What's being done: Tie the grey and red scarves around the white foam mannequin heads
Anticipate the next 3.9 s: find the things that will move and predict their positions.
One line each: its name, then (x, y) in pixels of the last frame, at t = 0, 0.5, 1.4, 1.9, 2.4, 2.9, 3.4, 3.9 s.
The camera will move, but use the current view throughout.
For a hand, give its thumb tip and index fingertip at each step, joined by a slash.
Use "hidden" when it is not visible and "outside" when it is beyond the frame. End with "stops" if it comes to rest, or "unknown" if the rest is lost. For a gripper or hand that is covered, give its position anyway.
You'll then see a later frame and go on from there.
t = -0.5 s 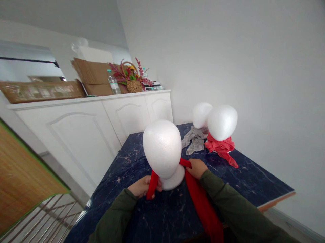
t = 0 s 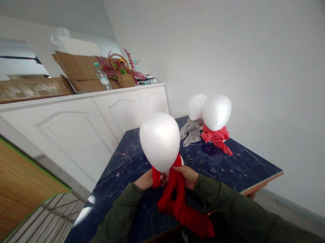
red knit scarf: (177, 190) (170, 197) (169, 212) (165, 190) (172, 184) (171, 186) (219, 178) (246, 166)
white foam mannequin head: (160, 143) (160, 143) (160, 143) (160, 143) (160, 143) (155, 144) (210, 130) (243, 128)
left hand: (165, 178)/(168, 180) (167, 186)/(173, 171) (165, 178)/(169, 177) (147, 166)/(152, 162) (149, 172)/(151, 166) (154, 173)/(155, 165) (204, 159)/(199, 150) (229, 162)/(222, 151)
right hand: (173, 168)/(170, 173) (162, 174)/(160, 169) (162, 184)/(167, 188) (178, 173)/(176, 173) (179, 163)/(181, 167) (174, 169)/(177, 154) (228, 155)/(222, 147) (252, 151)/(246, 149)

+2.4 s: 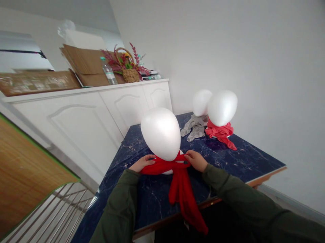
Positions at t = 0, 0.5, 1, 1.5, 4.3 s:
red knit scarf: (178, 174) (176, 176) (220, 171) (245, 162) (248, 161)
white foam mannequin head: (161, 136) (163, 136) (217, 124) (249, 122) (248, 123)
left hand: (156, 162)/(157, 157) (160, 164)/(161, 157) (208, 152)/(203, 144) (232, 156)/(226, 145) (172, 158)/(176, 159)
right hand: (184, 156)/(186, 159) (179, 161)/(182, 148) (232, 149)/(226, 142) (256, 146)/(249, 145) (169, 156)/(167, 163)

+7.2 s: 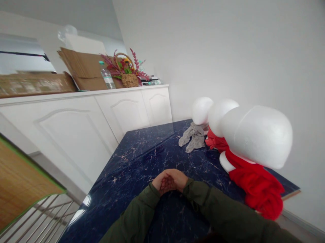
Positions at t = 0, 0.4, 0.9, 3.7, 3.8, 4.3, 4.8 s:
red knit scarf: (255, 181) (255, 181) (257, 183) (190, 175) (193, 183) (179, 215) (133, 207)
white foam mannequin head: (256, 138) (256, 138) (252, 137) (166, 141) stops
left hand: (171, 176)/(175, 176) (182, 183)/(185, 175) (255, 186)/(234, 164) (171, 170)/(164, 154) (171, 170)/(163, 154) (182, 191)/(179, 188) (127, 168)/(127, 166)
right hand: (165, 174)/(165, 182) (300, 197)/(292, 192) (266, 169)/(257, 166) (203, 159)/(204, 164) (205, 170)/(205, 173) outside/(152, 230) (152, 226)/(147, 199)

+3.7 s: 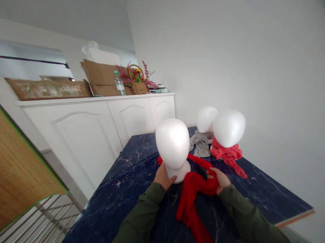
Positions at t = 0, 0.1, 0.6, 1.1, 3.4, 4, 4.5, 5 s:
red knit scarf: (196, 184) (199, 192) (186, 222) (137, 213) (143, 187) stops
white foam mannequin head: (173, 147) (173, 147) (174, 147) (174, 147) (133, 134) (116, 138) stops
left hand: (175, 177)/(169, 160) (175, 177)/(168, 160) (186, 200)/(183, 197) (132, 172)/(132, 170) (140, 152)/(130, 146) (128, 153)/(113, 151) (129, 152)/(115, 150) (128, 157)/(118, 152)
right hand: (208, 168)/(209, 174) (210, 180)/(210, 183) outside/(156, 238) (155, 235)/(151, 206) (181, 164)/(177, 162) (179, 166)/(174, 166) (178, 166)/(173, 168) (178, 167)/(172, 169)

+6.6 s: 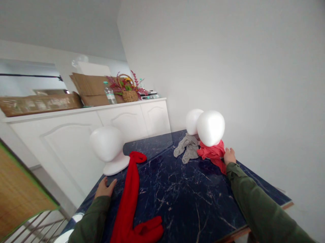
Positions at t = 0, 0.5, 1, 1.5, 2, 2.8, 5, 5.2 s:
white foam mannequin head: (211, 130) (207, 131) (205, 129) (150, 150) (167, 153) stops
coral pink sheer scarf: (213, 153) (209, 154) (198, 155) (155, 175) (146, 170) (149, 172) (140, 202) (140, 203)
right hand: (226, 149)/(230, 148) (223, 151)/(223, 152) (214, 155)/(210, 157) (174, 171)/(172, 174) (185, 165)/(184, 167) (188, 159)/(184, 160) (157, 218)/(157, 220) (195, 178)/(195, 184)

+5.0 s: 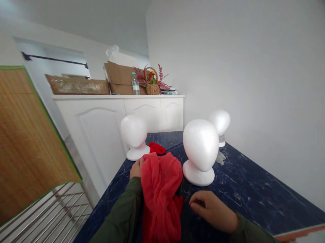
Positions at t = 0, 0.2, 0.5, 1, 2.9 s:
white foam mannequin head: (201, 149) (201, 149) (201, 149) (203, 146) (112, 149)
coral pink sheer scarf: (161, 189) (162, 190) (159, 186) (158, 180) (167, 185)
left hand: (144, 161)/(145, 162) (150, 165)/(150, 166) (157, 159)/(154, 152) (162, 163)/(161, 158) (124, 176)/(117, 178)
right hand: (194, 204)/(192, 206) (226, 175)/(225, 181) (216, 163)/(213, 157) (201, 169)/(205, 153) (191, 168)/(193, 160)

